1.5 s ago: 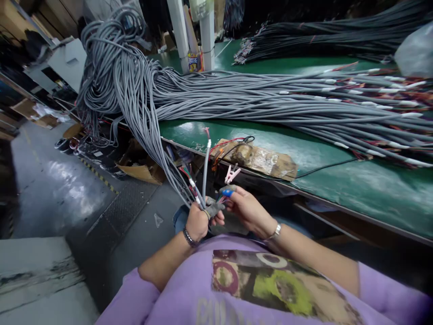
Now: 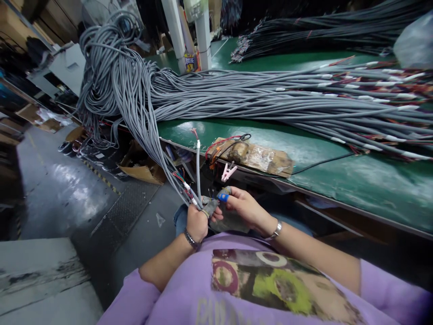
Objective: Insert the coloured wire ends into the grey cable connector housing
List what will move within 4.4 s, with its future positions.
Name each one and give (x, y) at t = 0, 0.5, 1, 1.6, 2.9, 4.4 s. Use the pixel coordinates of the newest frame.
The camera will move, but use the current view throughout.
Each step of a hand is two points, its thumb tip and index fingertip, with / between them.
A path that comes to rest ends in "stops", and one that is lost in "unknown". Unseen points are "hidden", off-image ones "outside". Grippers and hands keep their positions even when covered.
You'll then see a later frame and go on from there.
left hand: (216, 199)/(216, 207) (217, 198)/(216, 208) (217, 202)/(217, 209) (226, 189)/(222, 193) stops
right hand: (218, 195)/(224, 200) (214, 196)/(222, 201) (230, 182)/(233, 185) (234, 163)/(224, 174) (233, 165)/(226, 172) (234, 159)/(223, 168)

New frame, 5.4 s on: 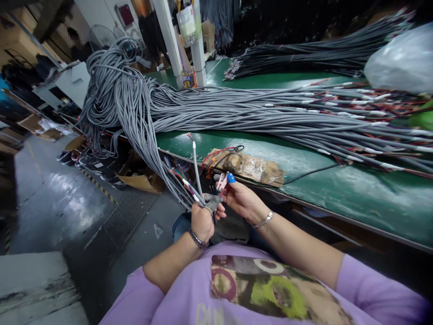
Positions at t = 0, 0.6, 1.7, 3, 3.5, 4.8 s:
left hand: (219, 194)/(217, 203) (215, 201)/(214, 206) (217, 198)/(215, 203) (220, 207)/(219, 217) (221, 209)/(220, 218) (216, 203)/(214, 211)
right hand: (227, 173)/(221, 180) (226, 176)/(220, 181) (236, 173)/(224, 184) (224, 196)/(231, 199) (218, 205)/(221, 209) (220, 204)/(225, 207)

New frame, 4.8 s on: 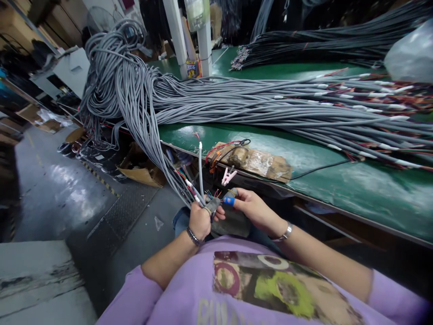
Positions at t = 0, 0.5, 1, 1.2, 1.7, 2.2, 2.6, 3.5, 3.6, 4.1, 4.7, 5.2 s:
left hand: (220, 197)/(217, 205) (226, 203)/(222, 212) (226, 192)/(225, 198) (227, 190)/(224, 196) (227, 192)/(224, 199) (226, 196)/(223, 205) (225, 196)/(221, 206) (223, 192)/(221, 199) stops
right hand: (224, 199)/(229, 201) (226, 186)/(230, 191) (235, 169)/(226, 180) (235, 166)/(223, 179) (239, 166)/(228, 179) (223, 193)/(226, 195) (224, 195)/(228, 198) (234, 169)/(227, 180) (235, 169)/(229, 181) (236, 165)/(227, 175) (238, 165)/(227, 176) (234, 170)/(228, 178)

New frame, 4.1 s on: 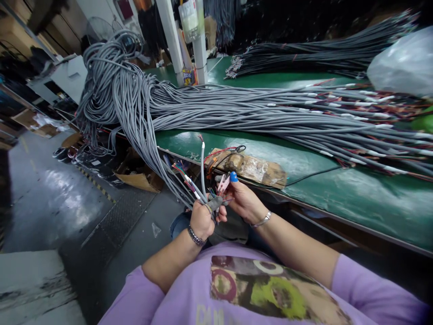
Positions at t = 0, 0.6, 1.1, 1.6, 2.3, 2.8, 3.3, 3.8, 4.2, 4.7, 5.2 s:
left hand: (221, 197)/(219, 203) (222, 198)/(219, 205) (220, 198)/(219, 205) (220, 194)/(220, 204) (225, 207)/(223, 216) (219, 203)/(219, 211) (220, 206)/(220, 214) (223, 209)/(223, 217) (219, 200)/(218, 206) (219, 194)/(219, 202) (221, 196)/(221, 205)

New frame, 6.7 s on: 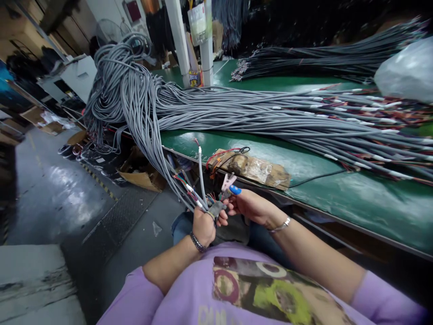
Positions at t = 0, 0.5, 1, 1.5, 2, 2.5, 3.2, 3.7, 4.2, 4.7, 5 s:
left hand: (221, 200)/(221, 209) (227, 206)/(225, 216) (226, 204)/(225, 214) (223, 204)/(223, 213) (224, 198)/(225, 204) (228, 197)/(226, 203) (223, 203)/(221, 212) (233, 214)/(228, 224) (224, 205)/(222, 214) (223, 206)/(222, 215) (225, 209)/(224, 220)
right hand: (228, 187)/(224, 197) (224, 197)/(225, 202) (224, 200)/(227, 202) (230, 191)/(229, 196) (235, 171)/(225, 181) (233, 171)/(227, 180) (238, 200)/(230, 200) (221, 207)/(225, 211) (225, 205)/(228, 209) (225, 200)/(226, 205) (223, 206)/(227, 211)

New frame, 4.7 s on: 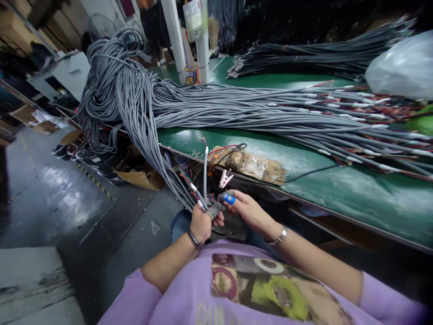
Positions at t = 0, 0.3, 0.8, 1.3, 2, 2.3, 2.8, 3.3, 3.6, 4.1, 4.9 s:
left hand: (221, 203)/(220, 212) (222, 205)/(222, 217) (225, 206)/(223, 214) (219, 202)/(219, 210) (216, 198)/(217, 208) (215, 198)/(217, 206) (220, 190)/(220, 198) (222, 192)/(221, 200) (218, 195)/(219, 202) (217, 189)/(219, 198) (215, 195)/(217, 205)
right hand: (223, 197)/(224, 202) (221, 203)/(225, 207) (218, 198)/(222, 203) (219, 196)/(222, 200) (220, 196)/(224, 202) (228, 188)/(230, 195) (233, 172)/(224, 184) (234, 169)/(222, 182) (233, 172)/(224, 182) (228, 172)/(225, 178) (228, 187)/(224, 194)

